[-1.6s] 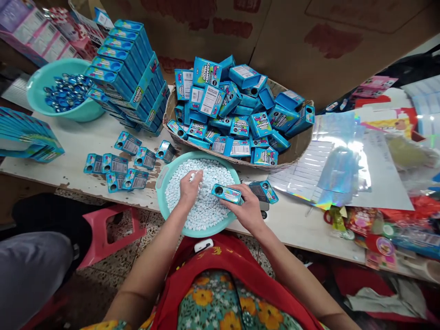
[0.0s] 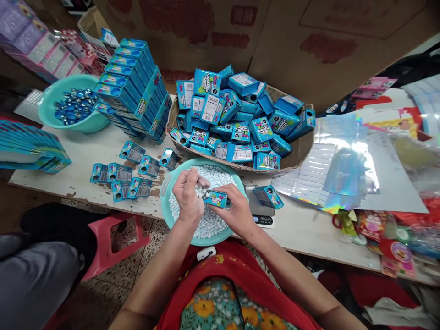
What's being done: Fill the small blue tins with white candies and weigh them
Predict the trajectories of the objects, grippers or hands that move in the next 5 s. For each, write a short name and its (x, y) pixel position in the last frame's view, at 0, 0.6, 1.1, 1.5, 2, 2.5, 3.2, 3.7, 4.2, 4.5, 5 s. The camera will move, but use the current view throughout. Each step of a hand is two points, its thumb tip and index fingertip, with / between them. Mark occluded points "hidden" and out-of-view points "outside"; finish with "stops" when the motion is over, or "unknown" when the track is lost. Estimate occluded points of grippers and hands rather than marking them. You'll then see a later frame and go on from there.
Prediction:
small blue candy tin: (215, 198) (222, 200) (315, 223) (305, 225) (305, 225) (305, 225) (305, 225) (303, 220) (266, 197) stops
small blue candy tin: (269, 196) (269, 196) (269, 196) (269, 196) (266, 194) (237, 194) (185, 179) (142, 164) (110, 152) stops
left hand: (193, 166)/(197, 179) (204, 166)/(209, 178) (203, 179)/(204, 185) (215, 182)/(212, 188) (219, 177)/(227, 179) (223, 190)/(222, 184) (180, 192)/(173, 176) unknown
right hand: (211, 203)/(212, 191) (218, 204)/(219, 192) (314, 229)/(326, 224) (301, 224)/(326, 222) (263, 201)/(268, 189) (233, 204)/(235, 191) (229, 200)/(238, 174) (299, 222)/(314, 219) (267, 200)/(273, 191) (308, 216)/(307, 208) (305, 224)/(305, 220)

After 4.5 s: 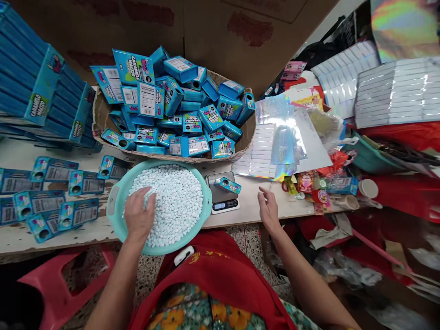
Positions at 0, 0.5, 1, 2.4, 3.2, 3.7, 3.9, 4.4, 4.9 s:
small blue candy tin: (227, 187) (227, 187) (228, 186) (179, 207) (228, 189) stops
left hand: (155, 196)/(152, 187) (180, 192)/(175, 196) (162, 184)/(165, 193) (123, 195)/(146, 207) (162, 195)/(159, 189) (152, 204)/(153, 201) (154, 205)/(155, 201) (157, 204)/(157, 201) (160, 210)/(160, 207)
right hand: (261, 194)/(260, 187) (262, 201)/(262, 197) (234, 197)/(243, 180) (175, 218)/(176, 208) (226, 198)/(230, 186) (246, 193)/(246, 183) (257, 193)/(253, 187) (258, 196)/(253, 193) (249, 203)/(249, 192)

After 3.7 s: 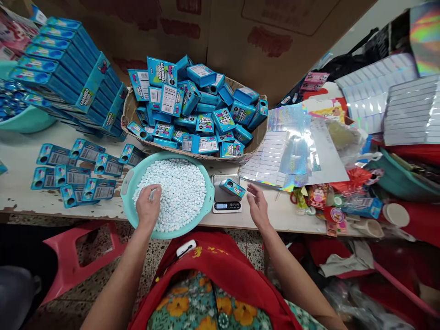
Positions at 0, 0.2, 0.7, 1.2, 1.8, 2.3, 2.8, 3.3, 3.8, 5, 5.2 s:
small blue candy tin: (232, 188) (232, 188) (232, 188) (232, 188) (233, 189) (234, 189) (234, 190) (233, 188) (200, 190) (145, 182) (6, 147)
left hand: (159, 188)/(160, 186) (161, 189)/(162, 187) (163, 189)/(164, 187) (165, 194)/(166, 192) (158, 206)/(159, 204) (157, 194)/(159, 194) (149, 194)/(152, 194) (159, 193)/(162, 191) (176, 192)/(183, 188) (123, 189)/(121, 173) (4, 156)/outside
right hand: (247, 194)/(250, 185) (260, 196)/(257, 191) (260, 200)/(256, 196) (251, 206)/(252, 195) (245, 203)/(245, 190) (237, 204)/(242, 193) (230, 199)/(245, 182) (231, 194)/(236, 187) (199, 199)/(205, 187) (161, 195)/(165, 172) (177, 178)/(182, 164)

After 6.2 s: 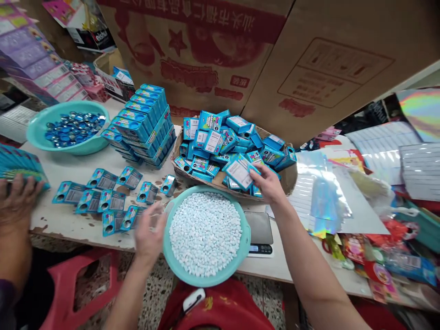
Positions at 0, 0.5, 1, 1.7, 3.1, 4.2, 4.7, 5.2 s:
small blue candy tin: (241, 171) (252, 242) (268, 244) (234, 230) (218, 229) (243, 232) (227, 236) (226, 232)
left hand: (166, 213)/(160, 201) (252, 246)/(249, 223) (234, 226)/(230, 221) (218, 215)/(217, 217) (211, 207)/(213, 215) (219, 213)/(216, 215) (215, 210)/(216, 218) (215, 201)/(216, 212)
right hand: (248, 172)/(248, 166) (260, 246)/(255, 228) (277, 244)/(275, 234) (236, 244)/(240, 231) (218, 242)/(222, 229) (243, 242)/(247, 230) (225, 245)/(228, 232) (225, 241)/(229, 228)

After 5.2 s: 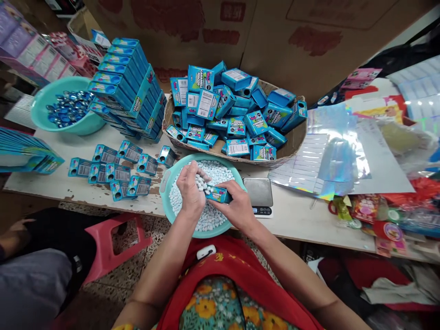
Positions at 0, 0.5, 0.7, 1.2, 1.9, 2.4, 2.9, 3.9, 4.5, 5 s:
small blue candy tin: (217, 193) (216, 190) (213, 188) (215, 190) (226, 190) (271, 187) (265, 189) stops
small blue candy tin: (237, 148) (237, 148) (237, 148) (237, 148) (237, 148) (237, 148) (242, 144) (302, 215) (299, 207) (300, 207)
left hand: (195, 161)/(199, 172) (193, 161)/(199, 173) (191, 161)/(198, 173) (193, 161)/(200, 173) (215, 157)/(216, 166) (227, 151)/(226, 147) (241, 153)/(241, 132) (199, 184)/(192, 176) (202, 174)/(200, 179) (198, 173)/(197, 174)
right hand: (210, 198)/(215, 188) (210, 195)/(213, 185) (209, 195)/(213, 184) (212, 195)/(214, 186) (222, 198)/(226, 185) (272, 190)/(277, 183) (287, 198)/(299, 188) (310, 212)/(307, 207) (304, 213)/(296, 209) (285, 229)/(285, 229)

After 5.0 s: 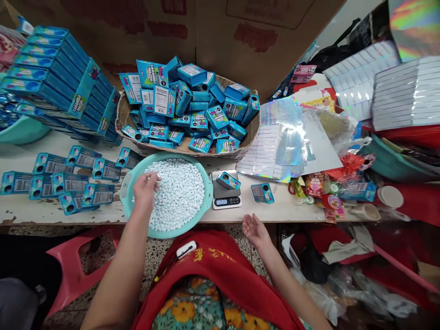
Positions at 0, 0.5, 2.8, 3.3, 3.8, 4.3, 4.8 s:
small blue candy tin: (228, 182) (228, 182) (33, 209) (23, 214) stops
small blue candy tin: (262, 193) (262, 193) (238, 182) (215, 187) (199, 186) (180, 196) (177, 193)
left hand: (157, 174)/(157, 174) (203, 177)/(203, 181) (51, 207)/(41, 214) (161, 187)/(155, 183) unknown
right hand: (251, 215)/(250, 216) (257, 218)/(259, 218) (233, 183)/(243, 176) (210, 186)/(217, 179) (189, 195)/(196, 184) (170, 205)/(173, 192) (165, 202)/(170, 190)

